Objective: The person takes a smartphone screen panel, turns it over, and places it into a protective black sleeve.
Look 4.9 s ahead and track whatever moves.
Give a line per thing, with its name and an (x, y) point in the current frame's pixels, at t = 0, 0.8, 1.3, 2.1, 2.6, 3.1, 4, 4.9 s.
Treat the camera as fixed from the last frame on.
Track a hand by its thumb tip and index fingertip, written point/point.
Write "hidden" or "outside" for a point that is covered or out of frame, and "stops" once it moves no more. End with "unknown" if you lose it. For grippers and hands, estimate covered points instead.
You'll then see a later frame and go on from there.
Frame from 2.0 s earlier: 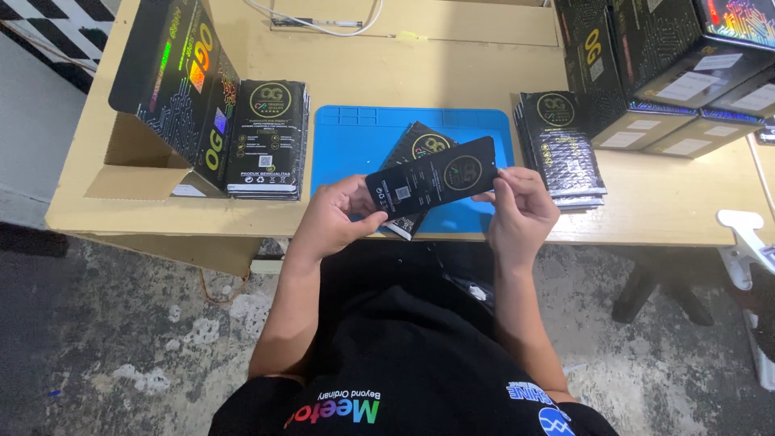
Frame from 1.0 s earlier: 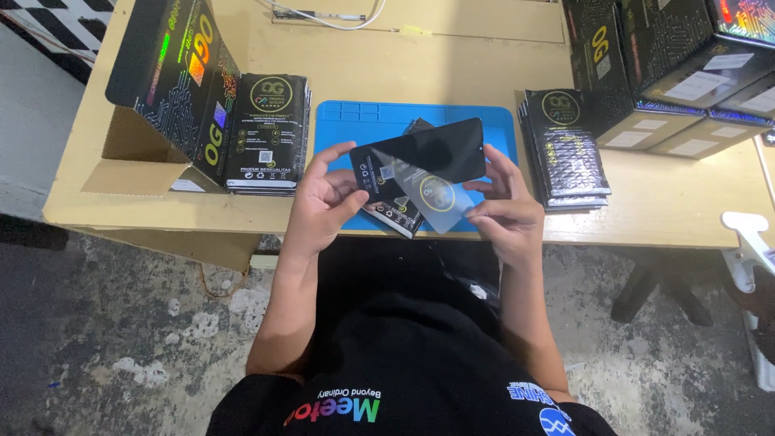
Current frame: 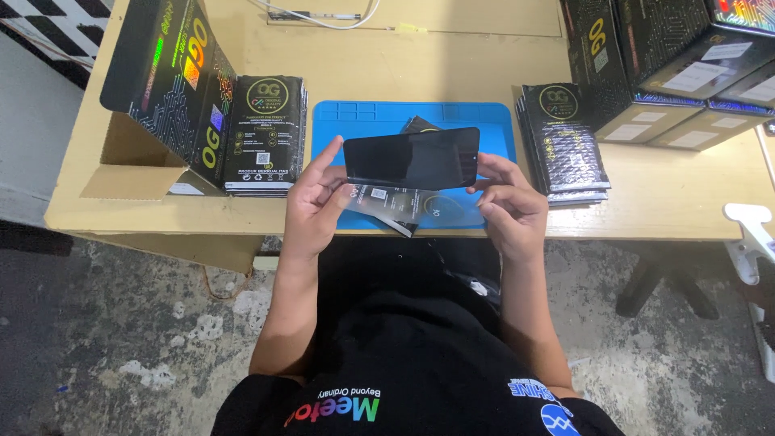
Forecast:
smartphone screen panel: (412, 159) (416, 177) (415, 185) (424, 205) (427, 205) (428, 212) (393, 139) (390, 140)
printed clear protective film: (415, 206) (416, 177) (415, 185) (424, 198) (426, 197) (432, 202) (393, 139) (390, 140)
left hand: (346, 188)/(335, 144) (361, 199)/(365, 169) (357, 200)/(365, 168) (363, 188)/(376, 190) (363, 192)/(377, 192) (376, 202)/(385, 198) (356, 184)/(352, 170) (361, 199)/(345, 173)
right hand: (480, 206)/(479, 207) (499, 189)/(497, 187) (487, 201)/(486, 201) (493, 194)/(489, 199) (502, 188)/(499, 195) (511, 191)/(504, 199) (492, 187)/(486, 189) (456, 148)/(469, 93)

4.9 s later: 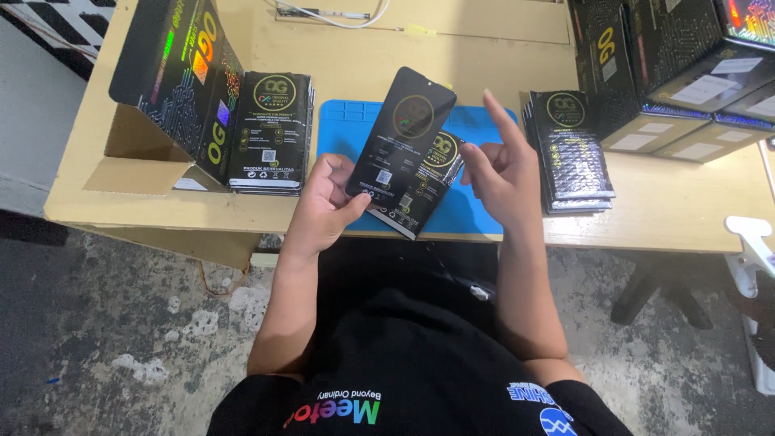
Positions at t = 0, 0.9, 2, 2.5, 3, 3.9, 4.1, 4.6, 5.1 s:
smartphone screen panel: (401, 138) (434, 131) (443, 136) (439, 136) (439, 136) (440, 145) (408, 177) (401, 189) (414, 164)
printed clear protective film: (401, 138) (434, 131) (443, 136) (439, 136) (439, 136) (440, 145) (408, 177) (401, 189) (414, 164)
left hand: (370, 197)/(354, 170) (414, 197)/(402, 155) (417, 197)/(414, 167) (419, 196)/(412, 166) (417, 194)/(409, 168) (422, 205)/(410, 182) (377, 176)/(375, 146) (356, 167)/(363, 147) (380, 180)/(364, 131)
right hand: (467, 148)/(483, 94) (421, 193)/(419, 183) (452, 173)/(424, 176) (440, 180)/(426, 171) (479, 158)/(425, 164) (444, 180)/(433, 166) (430, 204)/(420, 198) (424, 212)/(418, 212) (428, 194)/(420, 190)

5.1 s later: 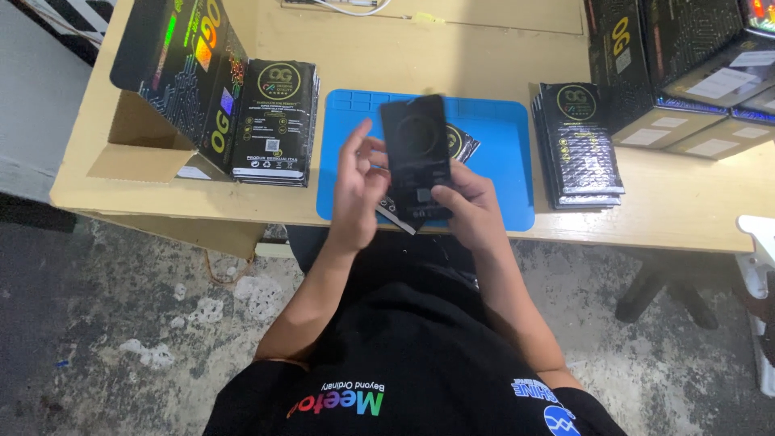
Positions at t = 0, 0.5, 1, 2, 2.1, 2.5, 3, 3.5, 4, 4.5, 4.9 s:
smartphone screen panel: (418, 157) (428, 135) (358, 115) (372, 127) (371, 128) (371, 127) (366, 123) (331, 116) (384, 125) (397, 134) (385, 127)
left hand: (383, 174)/(368, 123) (422, 199)/(423, 140) (376, 181)/(367, 126) (378, 212)/(372, 124) (378, 211)/(370, 124) (372, 201)/(368, 123) (378, 192)/(366, 123) (359, 180)/(325, 119) (395, 207)/(385, 132) (408, 202)/(395, 137) (394, 191)/(386, 131)
right hand: (432, 189)/(423, 184) (419, 199)/(426, 148) (400, 219)/(394, 187) (410, 228)/(390, 204) (411, 227)/(391, 203) (412, 227)/(392, 201) (402, 238)/(381, 215) (424, 248)/(407, 247) (421, 236)/(417, 204) (419, 229)/(421, 207) (425, 217)/(433, 173)

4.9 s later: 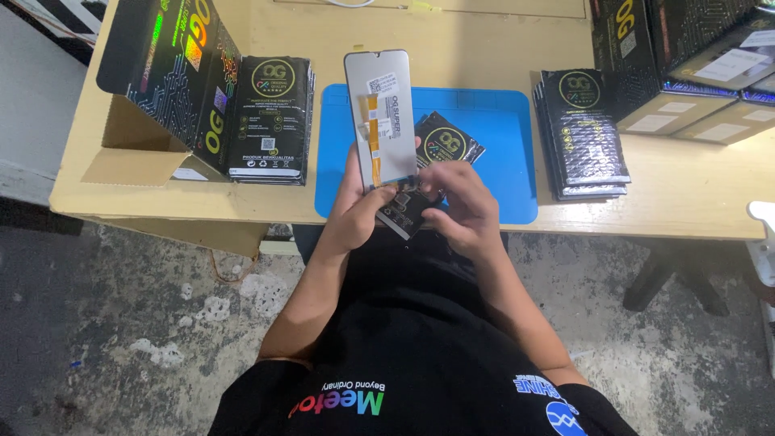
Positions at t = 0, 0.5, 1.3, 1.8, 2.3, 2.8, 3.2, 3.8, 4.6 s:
smartphone screen panel: (381, 120) (391, 122) (392, 127) (425, 163) (449, 195) (449, 201) (447, 161) (460, 148) (458, 145)
left hand: (392, 186)/(383, 124) (400, 192)/(391, 130) (398, 188)/(383, 117) (411, 220)/(420, 142) (405, 236)/(436, 168) (398, 241)/(435, 174) (413, 221)/(425, 154) (446, 226)/(434, 135) (439, 226)/(455, 209)
right hand: (424, 211)/(431, 166) (383, 214)/(428, 132) (410, 204)/(423, 171) (430, 221)/(426, 215) (512, 187)/(519, 173) (517, 187)/(495, 144) (473, 170)/(504, 122) (463, 170)/(506, 114) (459, 171)/(480, 104)

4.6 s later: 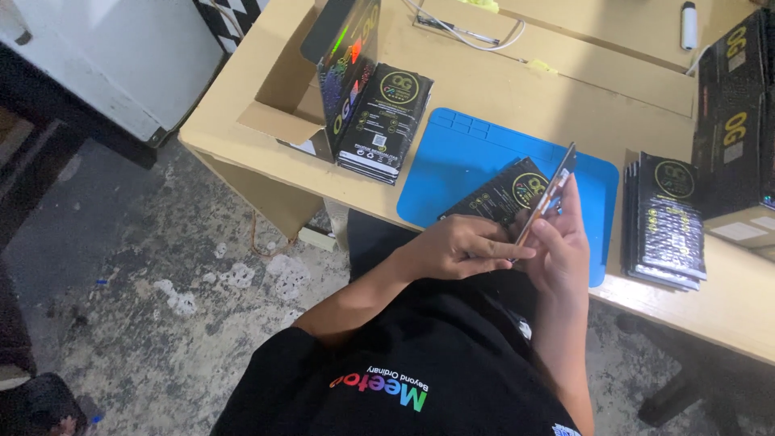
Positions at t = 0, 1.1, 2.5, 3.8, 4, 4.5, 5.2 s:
smartphone screen panel: (545, 201) (490, 244) (577, 208) (556, 192) (563, 198) (661, 215) (655, 219)
printed clear protective film: hidden hidden hidden (556, 192) (563, 198) (661, 215) (655, 219)
left hand: (508, 268)/(531, 257) (467, 208)/(485, 183) (514, 236)/(525, 237) (493, 226)/(497, 210) (499, 229)/(502, 212) (525, 248)/(522, 195) (487, 247)/(508, 162)
right hand: (535, 225)/(570, 171) (478, 274)/(503, 184) (563, 216)/(597, 179) (540, 225)/(532, 210) (541, 228)/(541, 212) (632, 231)/(647, 209) (641, 235)/(650, 231)

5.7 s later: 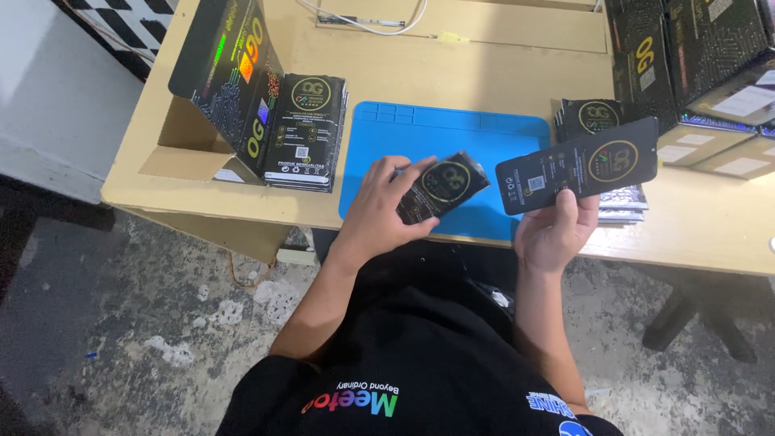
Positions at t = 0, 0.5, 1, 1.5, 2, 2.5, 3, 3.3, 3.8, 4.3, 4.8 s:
smartphone screen panel: (578, 166) (555, 158) (551, 152) (487, 167) hidden hidden hidden hidden hidden hidden hidden
printed clear protective film: (578, 166) (555, 158) (551, 152) (487, 167) hidden hidden hidden hidden hidden hidden hidden
black OG bubble sleeve: (426, 197) (435, 207) (440, 204) (433, 192) (429, 175) (463, 146) (605, 149) (603, 156) (604, 153) (609, 158) (609, 159)
black OG bubble sleeve: (305, 128) (305, 128) (305, 128) (305, 128) (305, 128) (305, 128) (305, 128) (305, 128) (306, 130) (305, 132) (342, 175)
left hand: (435, 223)/(434, 159) (437, 243)/(447, 173) (434, 245)/(448, 175) (430, 236)/(428, 163) (441, 221)/(407, 150) (464, 206)/(422, 129) (365, 230)/(367, 217) (307, 205)/(323, 191) (307, 196)/(310, 166) (298, 191)/(314, 174) (332, 242)/(326, 218)
right hand: (572, 184)/(575, 179) (545, 178)/(544, 173) (542, 176)/(541, 156) (501, 197)/(491, 170) (460, 239)/(457, 201) (466, 211)/(466, 195) (622, 209)/(626, 180) (626, 192)/(630, 176) (566, 202)/(631, 173) (575, 206)/(628, 181) (596, 211)/(644, 190)

